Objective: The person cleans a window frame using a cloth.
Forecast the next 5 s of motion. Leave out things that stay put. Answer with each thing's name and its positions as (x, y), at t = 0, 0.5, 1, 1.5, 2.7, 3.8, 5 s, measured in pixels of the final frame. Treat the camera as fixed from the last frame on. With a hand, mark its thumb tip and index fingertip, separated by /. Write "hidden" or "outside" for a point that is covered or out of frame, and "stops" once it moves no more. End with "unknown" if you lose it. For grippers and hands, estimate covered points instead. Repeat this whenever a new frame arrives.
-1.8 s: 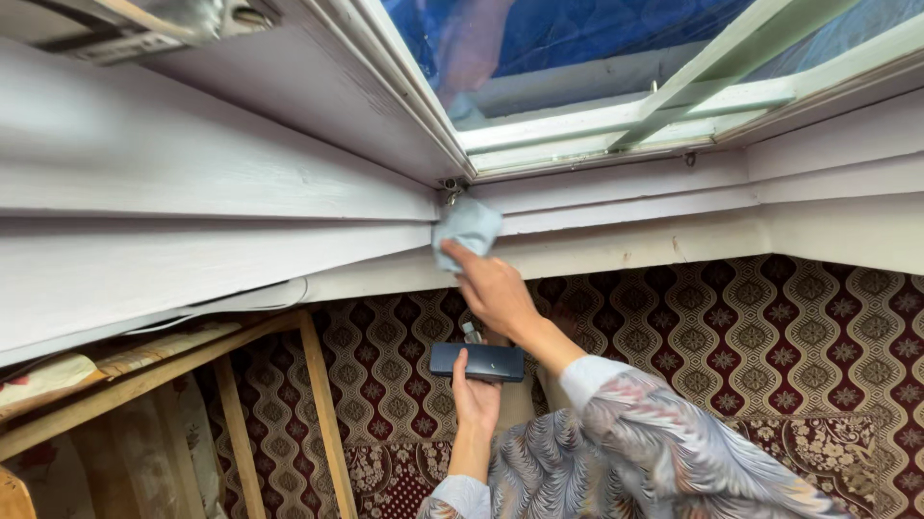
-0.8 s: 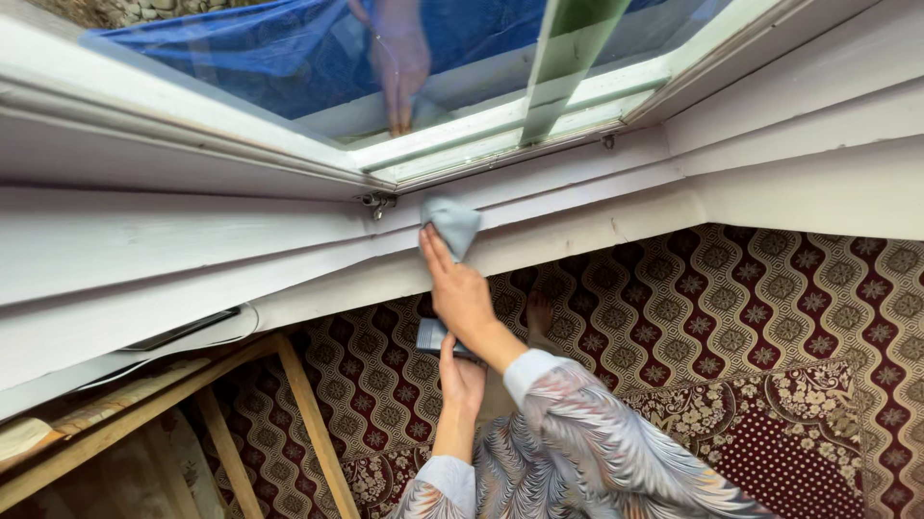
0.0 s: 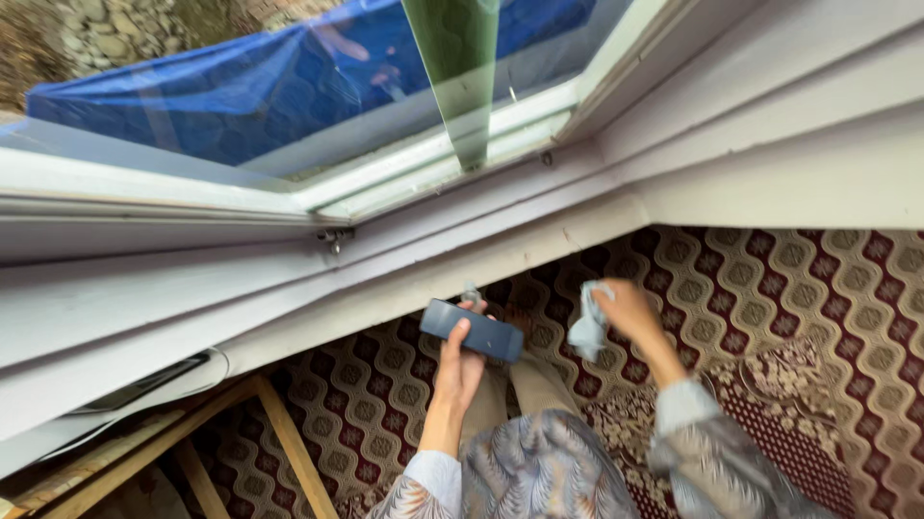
light blue cloth: (589, 320) (576, 245) (583, 170) (616, 236) (404, 288) (275, 335) (252, 294)
dark blue rectangular case: (472, 330) (538, 271) (492, 214) (496, 191) (487, 199) hidden hidden
small clear bottle: (472, 297) (555, 228) (595, 148) (592, 150) hidden hidden hidden
black tablet with white charging cable: (144, 383) (144, 383) (144, 383) (144, 383) (144, 383) (152, 421) (112, 423)
left hand: (466, 321)/(469, 302) (539, 268)/(535, 244) (480, 217)/(468, 215) (497, 211)/(467, 222) (260, 407)/(256, 396) (105, 448)/(107, 427) (66, 458)/(65, 432)
right hand: (588, 288)/(587, 288) (557, 242)/(556, 234) (584, 154)/(604, 144) (622, 248)/(623, 238) (362, 323)/(391, 293) (259, 367)/(272, 335) (261, 334)/(264, 307)

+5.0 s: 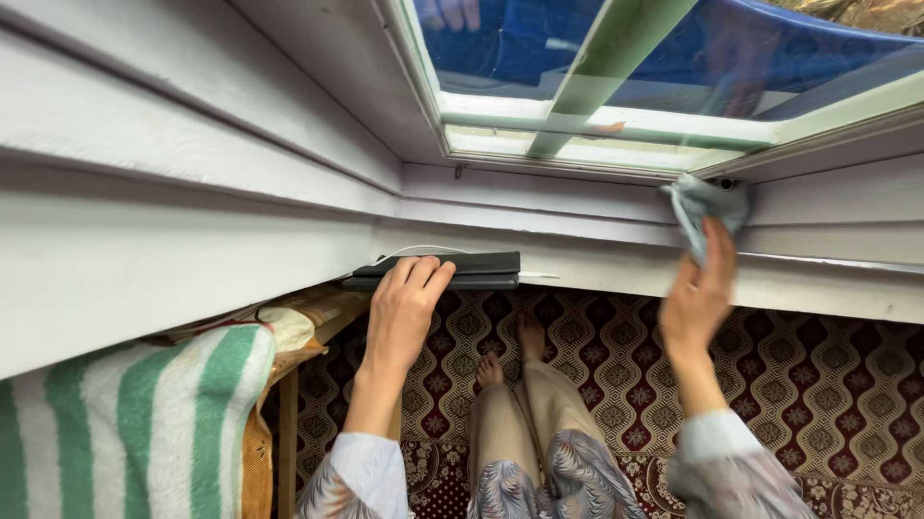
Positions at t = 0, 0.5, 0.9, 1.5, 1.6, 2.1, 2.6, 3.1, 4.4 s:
light blue cloth: (703, 209) (572, 198) (461, 183) (464, 187) (466, 187) (466, 189) (432, 178) (426, 201) (648, 386)
black tablet with white charging cable: (436, 271) (446, 250) (432, 246) (431, 333) (430, 331) (431, 244) (428, 255) (432, 265) (442, 252)
left hand: (428, 288)/(447, 260) (443, 254)/(461, 228) (423, 258)/(441, 220) (429, 343)/(452, 322) (429, 334)/(452, 317) (435, 249)/(451, 229) (433, 266)/(443, 246) (438, 270)/(445, 253) (415, 245)/(443, 207)
right hand: (682, 255)/(699, 228) (548, 222)/(552, 206) (501, 207)/(474, 190) (495, 201)/(477, 187) (494, 201)/(478, 187) (494, 205)/(479, 191) (455, 216)/(444, 192) (470, 232)/(438, 212) (670, 389)/(665, 371)

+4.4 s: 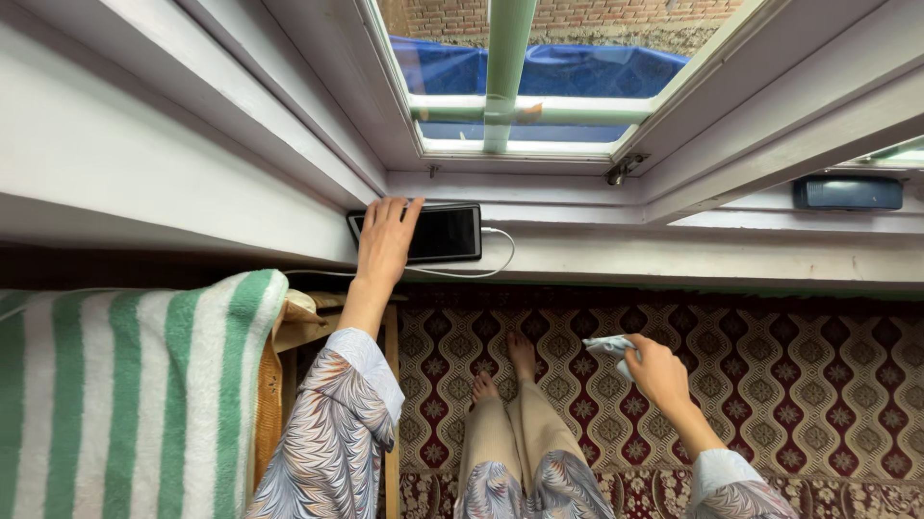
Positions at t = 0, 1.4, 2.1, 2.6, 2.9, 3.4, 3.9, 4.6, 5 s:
light blue cloth: (612, 350) (553, 352) outside hidden hidden hidden hidden hidden hidden
black tablet with white charging cable: (419, 232) (441, 233) stops
left hand: (397, 233)/(418, 197) (485, 267)/(484, 230) outside unknown
right hand: (629, 347)/(625, 336) (572, 342)/(567, 333) outside unknown

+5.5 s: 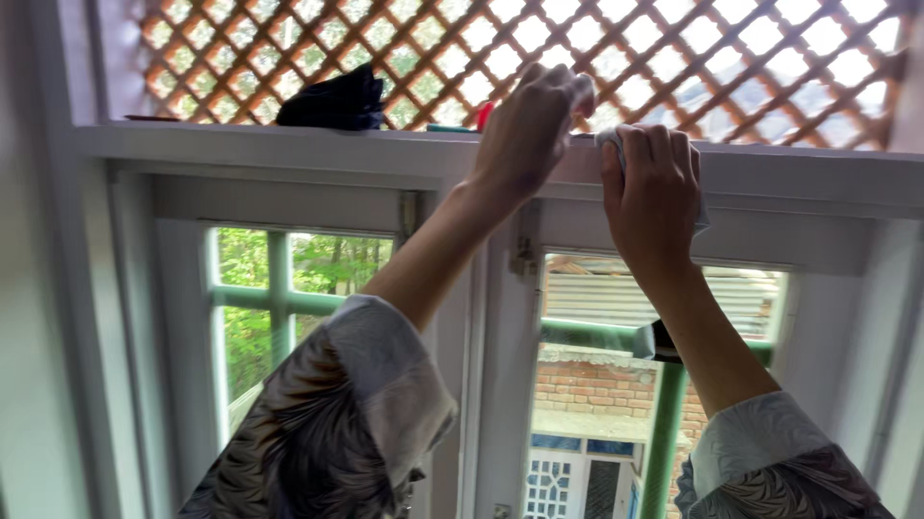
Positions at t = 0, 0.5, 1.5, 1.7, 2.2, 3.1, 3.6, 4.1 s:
light blue cloth: (612, 144) (434, 196) (125, 276) (155, 429) (111, 305) (130, 209) outside outside
left hand: (564, 112)/(579, 108) (231, 109)/(238, 98) outside/(7, 228) (20, 337)/(33, 321) outside/(23, 408) (44, 408)/(64, 373) outside outside
right hand: (605, 143)/(617, 137) (338, 126)/(357, 129) (58, 280)/(50, 249) (82, 454)/(80, 410) (80, 342)/(87, 301) (119, 247)/(146, 215) outside outside

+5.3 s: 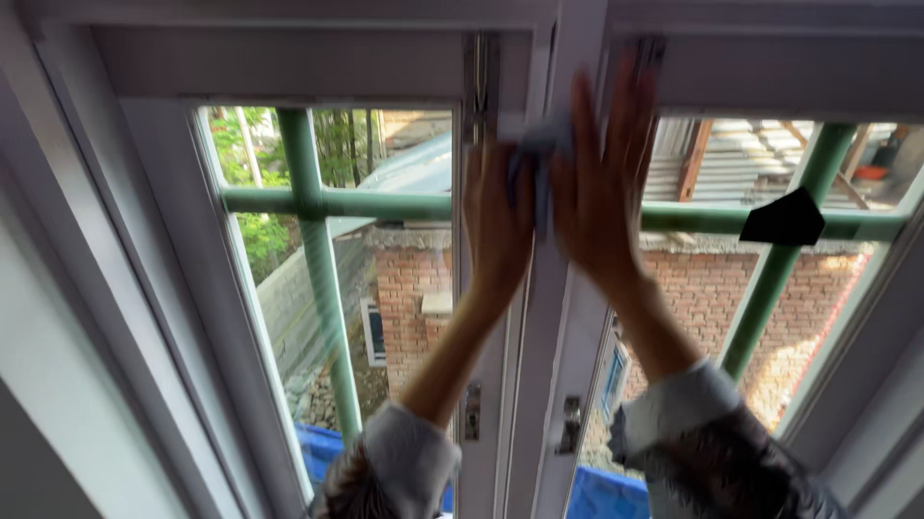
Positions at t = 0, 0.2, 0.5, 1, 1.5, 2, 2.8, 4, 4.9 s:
light blue cloth: (537, 156) (576, 6) (540, 324) (517, 436) (548, 365) outside (543, 492) outside (914, 483)
left hand: (522, 165)/(522, 156) (541, 46)/(552, 18) (513, 332)/(523, 313) (500, 439)/(496, 420) (505, 390)/(506, 360) outside outside/(541, 517) outside (843, 464)/(908, 439)
right hand: (563, 148)/(587, 83) (577, 42)/outside (547, 321)/(575, 267) (544, 436)/(552, 412) (546, 421)/(563, 363) outside (553, 515)/(560, 485) outside (866, 489)/outside

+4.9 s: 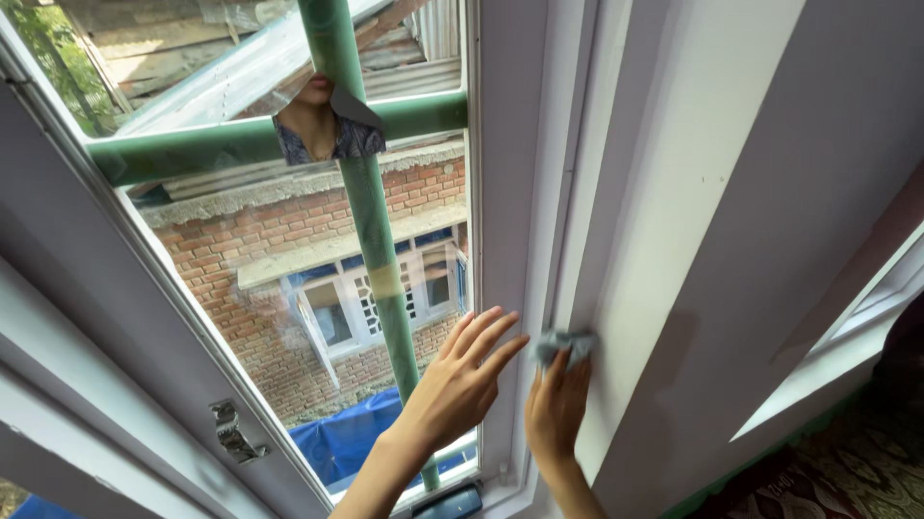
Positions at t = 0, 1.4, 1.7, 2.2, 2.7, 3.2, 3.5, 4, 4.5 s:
light blue cloth: (563, 347) outside outside outside outside hidden hidden hidden hidden
left hand: (486, 369)/(524, 328) outside outside outside outside unknown
right hand: (536, 365)/(566, 339) outside outside outside outside unknown

